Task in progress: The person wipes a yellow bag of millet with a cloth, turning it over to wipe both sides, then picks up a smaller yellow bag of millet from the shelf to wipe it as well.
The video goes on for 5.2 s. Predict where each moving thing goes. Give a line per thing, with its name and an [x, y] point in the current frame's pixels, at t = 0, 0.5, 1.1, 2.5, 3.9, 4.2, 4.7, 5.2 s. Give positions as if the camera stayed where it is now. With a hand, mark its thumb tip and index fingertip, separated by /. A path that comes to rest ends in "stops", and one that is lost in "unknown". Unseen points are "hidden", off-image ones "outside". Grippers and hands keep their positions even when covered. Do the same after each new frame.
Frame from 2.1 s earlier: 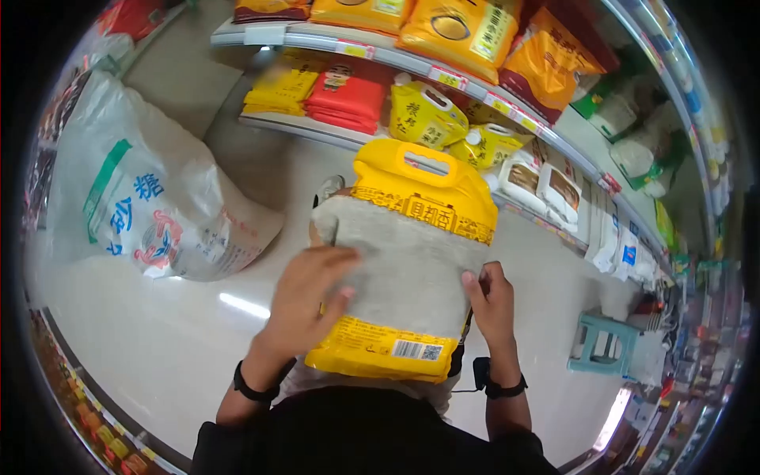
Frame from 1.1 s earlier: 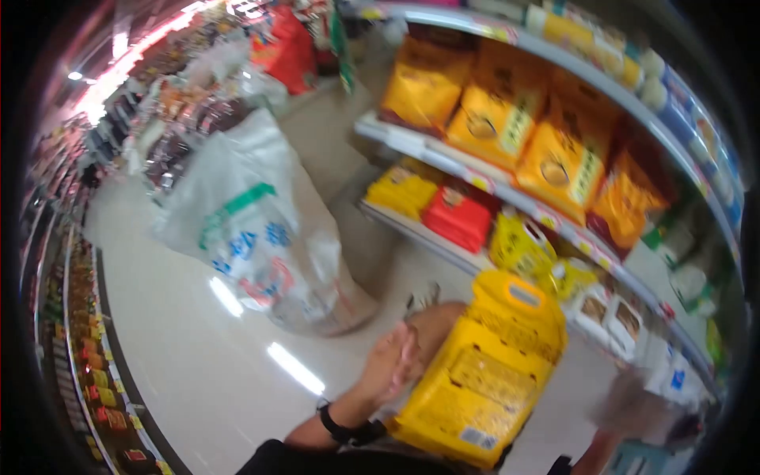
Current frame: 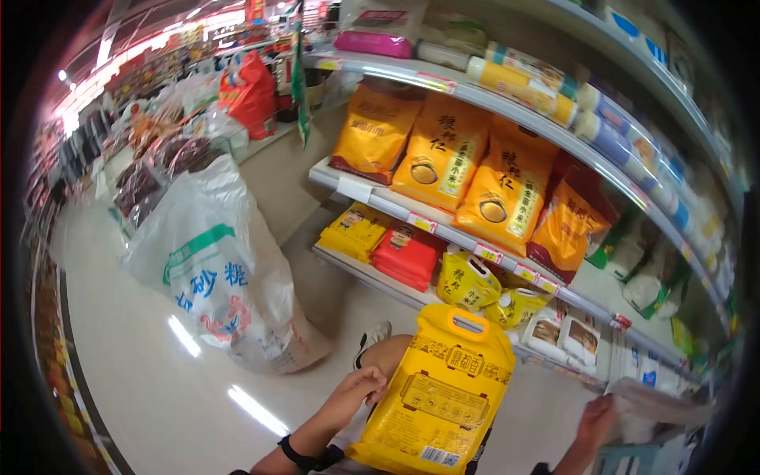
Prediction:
yellow millet bag with handle and white cap: [442, 392] [442, 392] [442, 392] [426, 393] [405, 364] [409, 375] [424, 331] [430, 319]
gray cloth: [655, 403] [619, 410] [534, 392] [518, 400] [540, 444] [533, 413] [517, 401] [517, 398]
left hand: [381, 378]/[377, 388] [381, 379]/[379, 390] [403, 372]/[406, 355] [463, 303]/[483, 322] [409, 364]/[407, 356] [428, 368]/[423, 364] [443, 317]/[441, 313] [456, 294]/[459, 291]
right hand: [619, 395]/[615, 402] [601, 403]/[607, 388] [530, 390]/[527, 385] [506, 413]/[503, 402] [535, 451]/[531, 442] [528, 423]/[522, 418] [510, 408]/[506, 409] [510, 406]/[507, 407]

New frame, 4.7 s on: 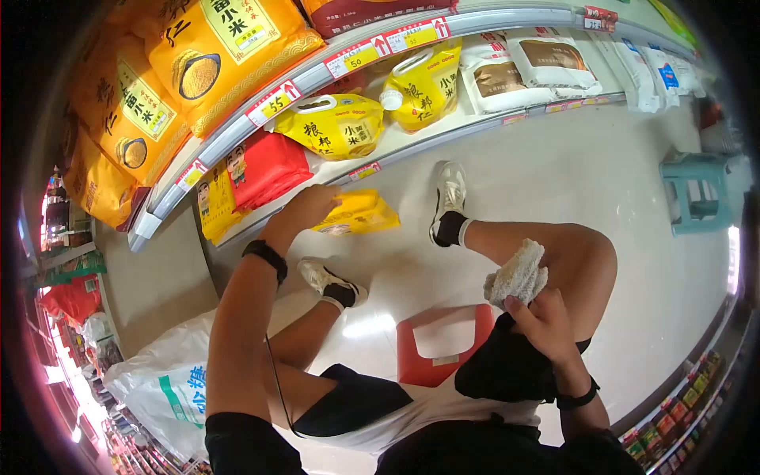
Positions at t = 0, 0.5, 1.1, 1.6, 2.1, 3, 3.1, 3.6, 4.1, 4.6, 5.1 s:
yellow millet bag with handle and white cap: [354, 213] [349, 190] [343, 186] stops
gray cloth: [517, 274] [515, 268] [441, 365] [414, 341] [386, 305] [413, 423] [417, 437] [476, 342] [409, 351] [455, 333] [524, 287]
yellow millet bag with handle and white cap: [217, 202] [217, 202] [217, 202] [217, 202] [212, 204] [166, 263] [160, 273] [275, 409] outside outside [370, 412]
left hand: [338, 204]/[333, 200] [328, 158]/[330, 148] [268, 262]/[266, 251] [217, 233]/[226, 239] [219, 221]/[233, 222] unknown
right hand: [509, 301]/[507, 297] [508, 297]/[509, 290] [436, 388]/[436, 375] [415, 366]/[416, 352] [386, 330]/[390, 316] unknown

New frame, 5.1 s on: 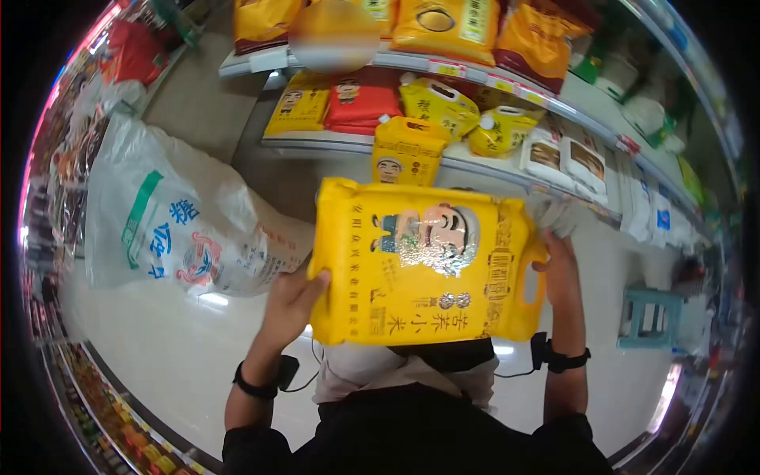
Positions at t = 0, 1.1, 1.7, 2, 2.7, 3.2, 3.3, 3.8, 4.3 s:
gray cloth: [553, 215] [451, 307] [438, 312] [427, 336] [421, 289] [410, 290] [411, 290] [405, 291] [378, 289]
left hand: [322, 273]/[326, 280] [422, 327]/[438, 286] [375, 344]/[379, 315] [343, 363]/[360, 340] [381, 317]/[395, 291] [365, 366]/[378, 340] [371, 362]/[380, 332] [389, 335]/[396, 281] [356, 336]/[341, 273]
right hand: [547, 227]/[543, 219] [452, 322]/[456, 292] [508, 304]/[487, 281] [523, 341]/[509, 328] [463, 304]/[455, 278] [446, 308]/[451, 269] [445, 307]/[452, 268] [419, 334]/[427, 280] [373, 338]/[364, 281]

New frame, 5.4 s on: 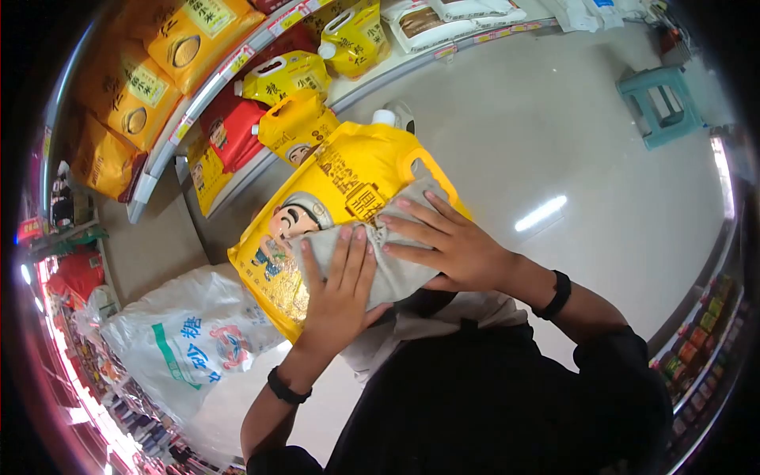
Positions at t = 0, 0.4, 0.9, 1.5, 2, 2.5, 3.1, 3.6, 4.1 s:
gray cloth: [380, 247] [397, 231] [361, 184] [323, 174] [295, 213] [249, 267] [296, 276] [316, 233] [323, 226]
left hand: [383, 306]/[365, 252] [417, 282]/[396, 218] [381, 233]/[343, 162] [357, 220]/[315, 164] [305, 256]/[270, 204] [264, 292]/[232, 258] [334, 349]/[302, 314] [328, 310]/[306, 261] [310, 308]/[287, 265]
right hand: [429, 287]/[389, 247] [429, 257]/[407, 192] [387, 202]/[367, 141] [348, 186]/[322, 137] [327, 221]/[294, 181] [276, 280]/[249, 241] [327, 329]/[290, 300] [342, 274]/[309, 230] [396, 236]/[379, 173]

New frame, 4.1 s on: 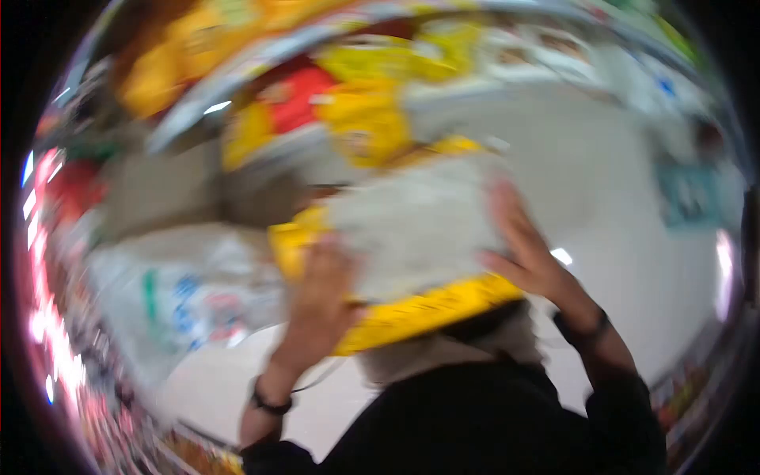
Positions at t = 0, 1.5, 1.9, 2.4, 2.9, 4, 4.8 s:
gray cloth: [416, 226] [494, 212] [507, 216] [502, 211] [507, 229] hidden [589, 341]
yellow millet bag with handle and white cap: [398, 247] [428, 240] [435, 238] [413, 246] [392, 251] [417, 246] [393, 317]
left hand: [368, 308]/[358, 254] [387, 303]/[378, 260] [382, 302]/[376, 260] [376, 321]/[370, 283] [363, 355]/[327, 301] [310, 285]/[301, 263] [273, 330]/[286, 342]
right hand: [483, 259]/[489, 194] [534, 182]/[514, 192] [546, 186]/[517, 195] [529, 199]/[530, 190] [522, 265]/[522, 248] [539, 230]/[528, 211] [561, 259]/[564, 261]

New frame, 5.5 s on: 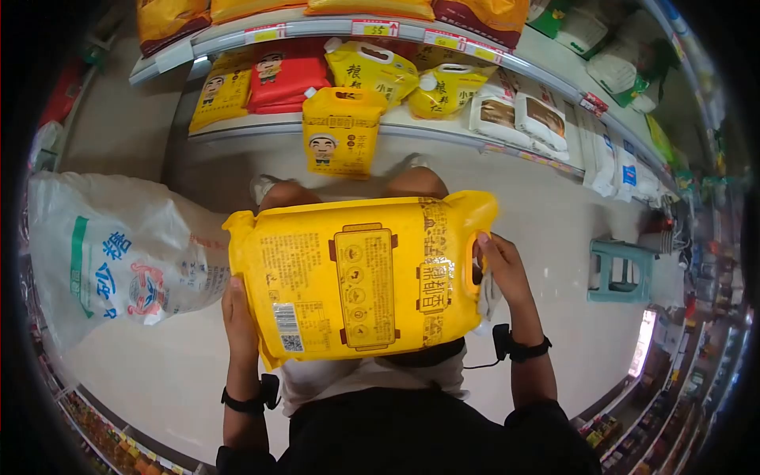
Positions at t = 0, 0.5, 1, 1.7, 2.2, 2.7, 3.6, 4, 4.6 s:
gray cloth: [488, 302] [511, 200] [492, 224] [568, 174] [362, 418] [342, 363] [368, 377] [370, 301] [346, 291]
yellow millet bag with handle and white cap: [360, 279] [366, 295] [376, 327] [357, 275] stops
left hand: [231, 278]/[255, 277] [255, 333]/[261, 320] [287, 391]/[288, 365] [231, 279]/[230, 279] [342, 450]/[339, 358] [319, 364]/[314, 310] [303, 400]/[303, 378] [239, 352]/[253, 328] [337, 352]/[321, 308]
right hand: [483, 233]/[474, 252] [493, 187]/[493, 180] [440, 220]/[461, 195] [567, 179]/[583, 134] [391, 408]/[350, 396] [374, 383]/[389, 371] [473, 391]/[472, 382] [520, 333]/[516, 334] [375, 332]/[372, 283]

